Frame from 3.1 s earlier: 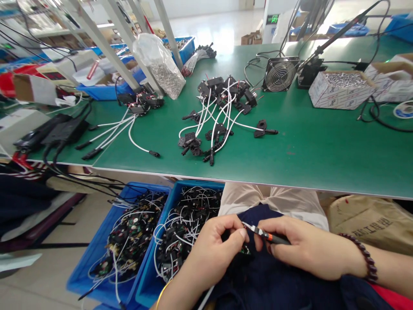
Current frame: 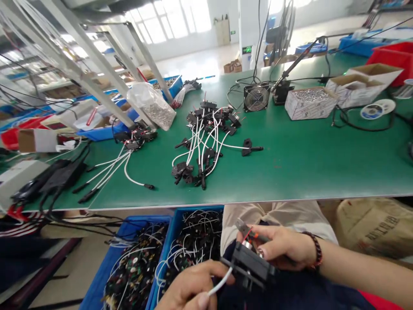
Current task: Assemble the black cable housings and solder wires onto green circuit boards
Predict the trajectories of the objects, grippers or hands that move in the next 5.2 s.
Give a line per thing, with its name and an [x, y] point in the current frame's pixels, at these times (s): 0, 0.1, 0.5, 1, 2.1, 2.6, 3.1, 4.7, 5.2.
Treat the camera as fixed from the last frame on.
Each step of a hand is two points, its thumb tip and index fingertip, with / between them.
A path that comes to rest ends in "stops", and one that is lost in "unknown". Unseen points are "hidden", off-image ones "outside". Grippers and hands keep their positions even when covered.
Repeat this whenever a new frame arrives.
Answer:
orange and black wire cutters: [250, 234] [255, 228] [255, 229] [270, 258] [276, 255] [279, 255] [273, 241] hidden hidden
black housing with circuit board and white cable: [250, 265] [247, 255] [247, 255] [245, 298] [248, 302] [249, 300] [247, 299] hidden hidden
right hand: [260, 257]/[240, 246] [259, 254]/[240, 240] [254, 259]/[247, 241] [281, 281]/[270, 285] [289, 274]/[275, 283] [291, 272]/[277, 279] [283, 255]/[272, 261] unknown

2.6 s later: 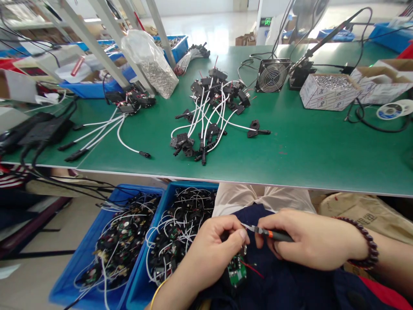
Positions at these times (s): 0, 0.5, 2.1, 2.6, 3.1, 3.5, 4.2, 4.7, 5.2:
orange and black wire cutters: [268, 233] [265, 221] hidden hidden [304, 164] [245, 222] [252, 217] [254, 227] [254, 237]
black housing with circuit board and white cable: hidden hidden hidden hidden [197, 215] [230, 264] [238, 246] [238, 258] [228, 270]
left hand: [246, 233]/[247, 249] [245, 228]/[241, 244] [188, 222]/[187, 227] [202, 219]/[197, 220] [202, 215]/[202, 219] [209, 257]/[223, 263] [220, 241]/[224, 224] [229, 227]/[232, 232] [231, 222]/[230, 232]
right hand: [278, 248]/[263, 253] [273, 233]/[261, 238] unknown

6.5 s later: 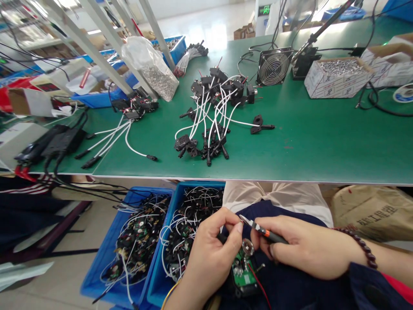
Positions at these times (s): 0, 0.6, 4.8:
left hand: [239, 224]/[241, 239] [237, 219]/[240, 230] [194, 236]/[207, 236]

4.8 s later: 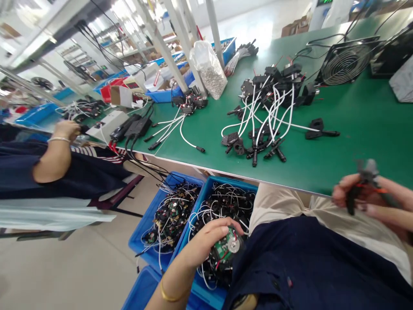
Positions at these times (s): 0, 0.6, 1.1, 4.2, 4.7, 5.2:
orange and black wire cutters: hidden [308, 211] [317, 245] hidden hidden [363, 206]
black housing with circuit board and white cable: [226, 247] [284, 231] [279, 267] hidden hidden hidden
black housing with circuit board and white cable: hidden hidden hidden hidden [196, 222] [261, 234]
left hand: [233, 228]/[242, 232] [278, 222]/[277, 210] [294, 231]/[291, 239] unknown

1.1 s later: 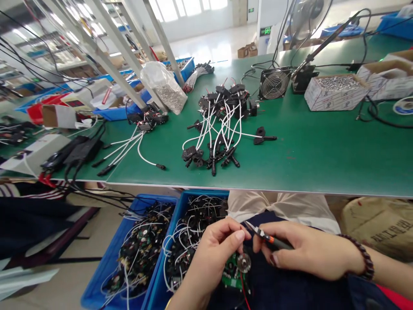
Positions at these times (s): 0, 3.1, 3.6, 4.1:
orange and black wire cutters: [268, 239] hidden hidden [295, 196]
black housing with circuit board and white cable: hidden hidden [165, 248] [222, 243]

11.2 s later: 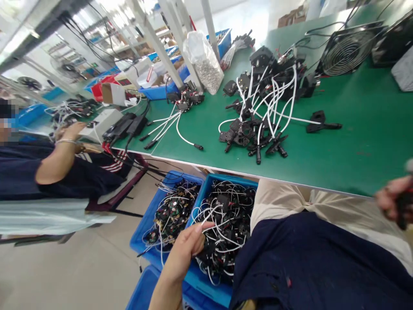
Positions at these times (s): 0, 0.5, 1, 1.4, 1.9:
orange and black wire cutters: hidden [286, 213] [315, 243] [354, 232] [340, 204]
black housing with circuit board and white cable: [208, 241] [238, 249] [293, 263] [308, 281] [285, 258]

